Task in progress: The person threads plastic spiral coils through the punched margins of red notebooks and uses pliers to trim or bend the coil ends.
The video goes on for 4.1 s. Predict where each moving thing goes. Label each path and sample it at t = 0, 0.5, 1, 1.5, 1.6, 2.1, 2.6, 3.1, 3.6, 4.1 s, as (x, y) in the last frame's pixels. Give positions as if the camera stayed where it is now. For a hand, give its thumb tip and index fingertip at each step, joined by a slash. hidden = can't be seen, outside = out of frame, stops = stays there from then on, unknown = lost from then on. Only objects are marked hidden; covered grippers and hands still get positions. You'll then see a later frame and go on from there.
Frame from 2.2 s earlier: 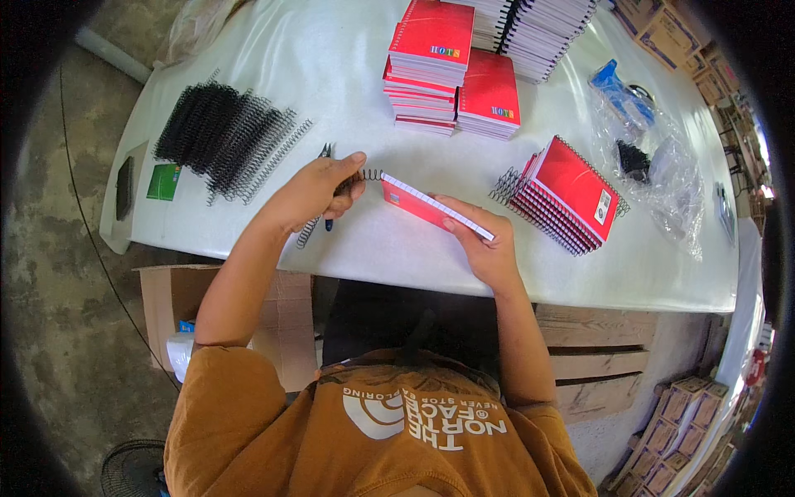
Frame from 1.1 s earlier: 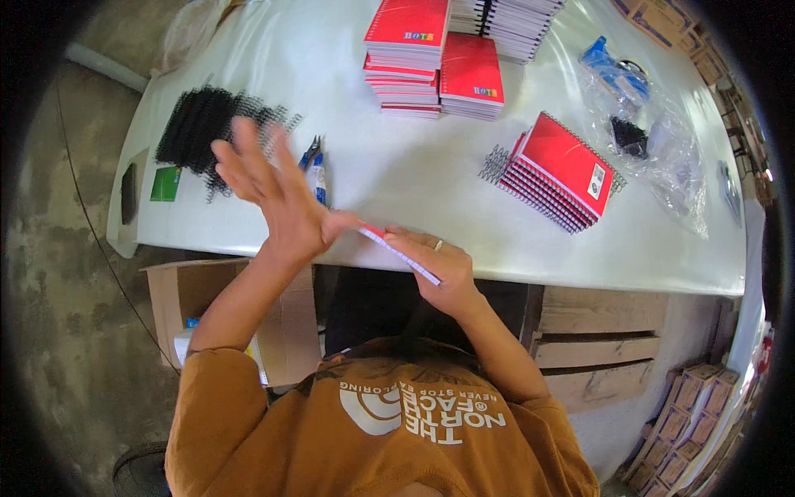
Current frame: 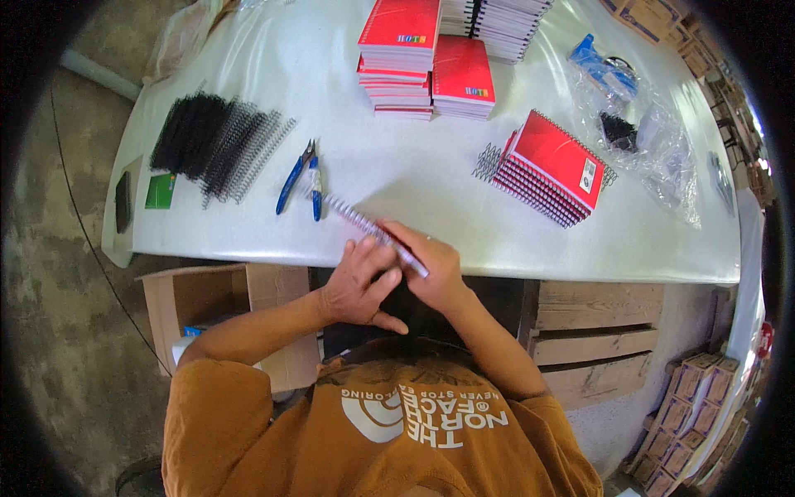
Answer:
red notebook: (390, 244) (386, 256) (371, 215) (375, 203) (381, 199) (577, 145) (567, 150) stops
black spiral coil: (360, 221) (318, 217) (355, 208) (364, 198) (398, 191) (564, 172) (544, 173) (553, 174) stops
red notebook: (401, 21) (401, 21) (401, 21) (401, 21) (401, 21) (401, 21) (401, 21) (417, 197) (415, 186) (424, 181)
black spiral coil: hidden hidden hidden hidden hidden hidden hidden hidden (347, 199) (326, 173)
left hand: (399, 325)/(389, 252) (405, 316)/(390, 234) (408, 301)/(407, 248) (414, 222)/(425, 208) (417, 224)/(428, 208) (537, 159)/(546, 137) (470, 58)/(477, 32) (309, 176)/(315, 137) (347, 194)/(353, 161) (354, 152)/(342, 180)
right hand: (393, 257)/(381, 221) (390, 250)/(390, 190) (386, 241)/(428, 165) (396, 223)/(432, 153) (398, 223)/(436, 153) (590, 197)/(593, 177) (594, 189)/(590, 180) (455, 196)/(439, 170) (422, 198)/(421, 173) (434, 192)/(424, 168)

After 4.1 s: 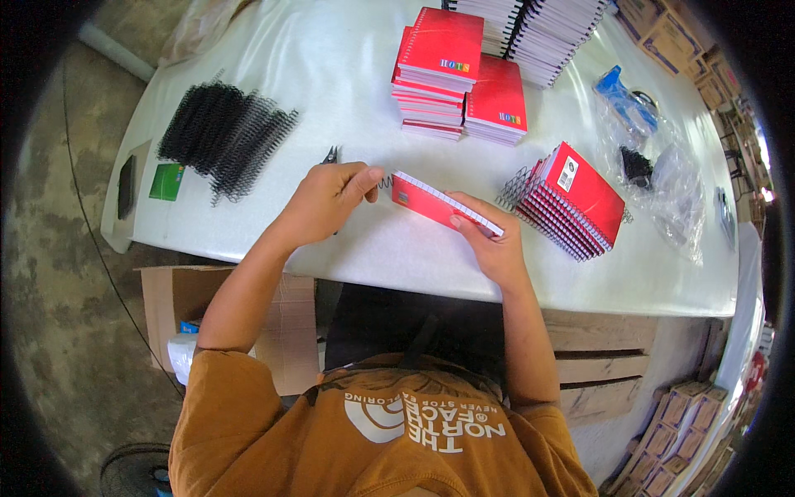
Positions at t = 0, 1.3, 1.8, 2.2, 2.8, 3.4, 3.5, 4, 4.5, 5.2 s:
red notebook: (443, 206) (433, 209) (434, 214) (424, 234) (401, 270) (402, 275) (402, 261) (410, 274) (409, 243) (410, 249)
black spiral coil: (348, 190) (329, 195) (355, 161) (359, 176) (324, 219) (339, 227) (337, 182) (349, 225) (334, 197) (348, 209)
left hand: (380, 173)/(363, 199) (382, 165)/(365, 187) (387, 172)/(381, 160) (373, 219)/(397, 171) (404, 271)/(352, 182) (375, 262)/(312, 187) (405, 317)/(375, 246) (406, 247)/(343, 158) (368, 229)/(381, 209) (378, 232)/(379, 215)
right hand: (455, 220)/(448, 195) (452, 225)/(445, 203) (451, 229)/(443, 205) (437, 245)/(432, 217) (417, 274)/(407, 254) (407, 277)/(399, 256) (413, 273)/(410, 249) (416, 277)/(404, 252) (424, 251)/(416, 228) (421, 262)/(413, 234)

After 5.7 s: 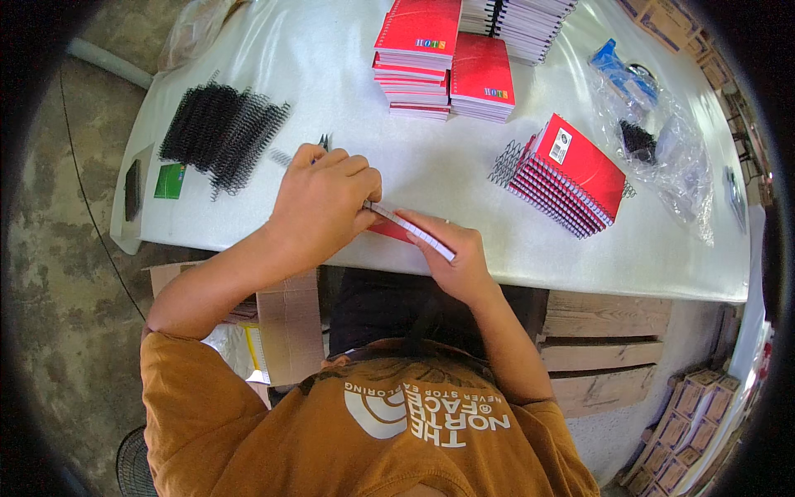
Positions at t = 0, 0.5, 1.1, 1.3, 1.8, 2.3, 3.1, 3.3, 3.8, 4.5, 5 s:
red notebook: (405, 229) (407, 226) (406, 234) (397, 253) (396, 244) (373, 219) (366, 207) (381, 212) (386, 209) (473, 210) (590, 162)
black spiral coil: (335, 186) (331, 187) (323, 181) (333, 215) (349, 210) (362, 201) (362, 190) (373, 197) (372, 196) (469, 185) (601, 146)
left hand: (367, 214)/(369, 194) (369, 215)/(374, 193) (396, 286)/(373, 205) (392, 299)/(377, 231) (404, 321)/(410, 255) (428, 287)/(399, 199) (418, 295)/(404, 212) (420, 258)/(419, 203) (418, 230)/(427, 212) (479, 171)/(475, 109) (571, 180)/(571, 163)
right hand: (416, 239)/(402, 212) (414, 236)/(405, 211) (412, 245)/(398, 220) (404, 255)/(384, 227) (405, 257)/(391, 221) (382, 244)/(377, 207) (393, 231)/(381, 203) (404, 232)/(392, 206) (400, 226)/(392, 205) (470, 217)/(485, 181) (624, 211)/(626, 193)

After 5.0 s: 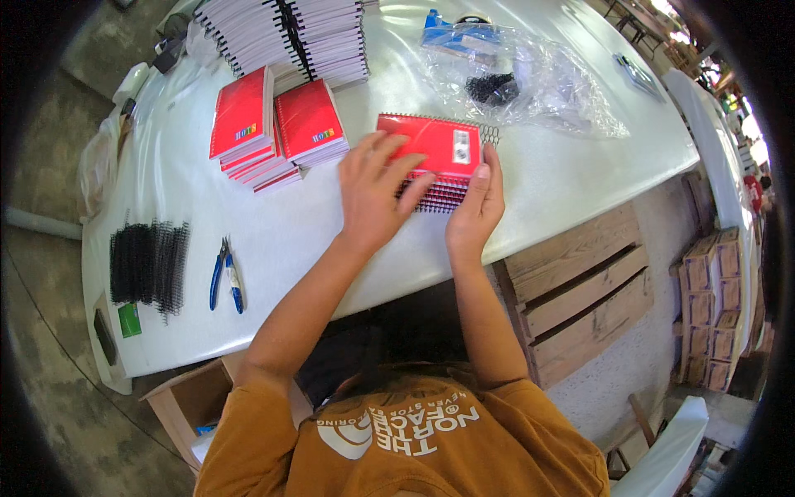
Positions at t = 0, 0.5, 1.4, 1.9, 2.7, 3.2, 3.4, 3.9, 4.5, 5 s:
red notebook: (309, 118) (308, 114) (300, 254) (314, 244) (308, 248) (307, 252) (308, 253) (305, 281) (310, 323) (315, 310)
black spiral coil: hidden hidden hidden (180, 272) (224, 270) (217, 266) (221, 270) (223, 285) (235, 315) (259, 303)
left hand: (421, 172)/(413, 157) (328, 134)/(318, 116) (262, 274)/(250, 255) (195, 252)/(184, 251) (240, 255)/(246, 265) (242, 253)/(239, 247) (250, 264)/(241, 242) (286, 275)/(220, 227) (318, 319)/(251, 277) (333, 344)/(287, 316)
right hand: (487, 168)/(489, 148) (466, 184)/(499, 172) (320, 252)/(318, 232) (322, 252)/(311, 232) (320, 253)/(304, 234) (318, 262)/(303, 243) (318, 261)/(304, 243) (323, 285)/(299, 269) (323, 319)/(289, 311) (330, 310)/(296, 270)

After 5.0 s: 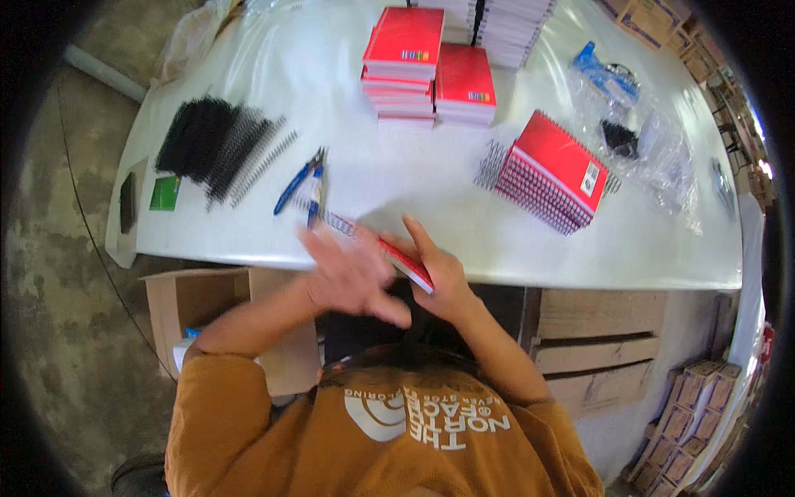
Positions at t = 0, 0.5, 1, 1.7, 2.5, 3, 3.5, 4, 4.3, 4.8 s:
red notebook: (397, 258) (395, 234) (388, 230) (462, 229) (561, 164) stops
black spiral coil: (345, 227) (380, 216) (373, 217) (459, 215) (577, 147) stops
red notebook: (405, 36) (405, 36) (405, 36) (405, 36) (405, 36) (405, 36) (404, 48) (398, 107) (379, 192) (415, 191)
left hand: (390, 300)/(371, 252) (416, 326)/(415, 247) (425, 265)/(434, 223) (461, 224)/(465, 191) (514, 126)/(505, 144) (469, 123)/(473, 91) (434, 88)/(439, 57) (354, 143)/(374, 122) (338, 184)/(343, 170) (331, 163)/(331, 145)
right hand: (408, 266)/(404, 211) (397, 260)/(408, 200) (397, 249)/(428, 184) (465, 238)/(493, 193) (596, 205)/(601, 190) (598, 411)/(625, 337) outside (357, 220)/(311, 119) (400, 208)/(380, 171) (430, 203)/(431, 181)

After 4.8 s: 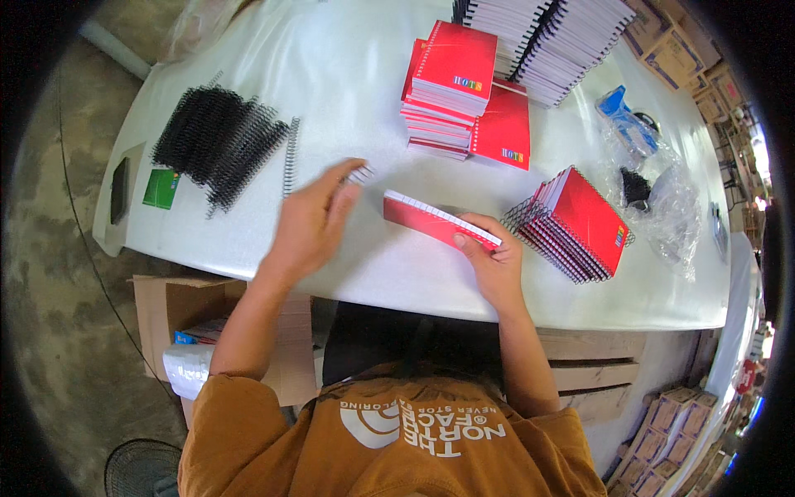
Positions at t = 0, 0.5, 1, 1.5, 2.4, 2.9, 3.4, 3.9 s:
red notebook: (437, 224) (439, 226) (436, 234) (429, 253) (398, 291) (381, 287) (408, 283) (406, 258)
black spiral coil: (333, 196) (344, 206) (352, 206) (341, 218) (341, 253) (332, 258) (379, 257) (396, 249)
left hand: (357, 188)/(356, 166) (378, 198)/(367, 213) (378, 218)/(389, 192) (380, 243)/(383, 223) (413, 307)/(356, 242) (379, 317)/(326, 238) (413, 370)/(422, 319) (443, 307)/(442, 246)
right hand: (454, 240)/(458, 218) (454, 245)/(448, 216) (449, 251)/(441, 227) (443, 268)/(435, 242) (421, 300)/(404, 270) (405, 307)/(393, 283) (410, 296)/(402, 261) (417, 288)/(416, 247)

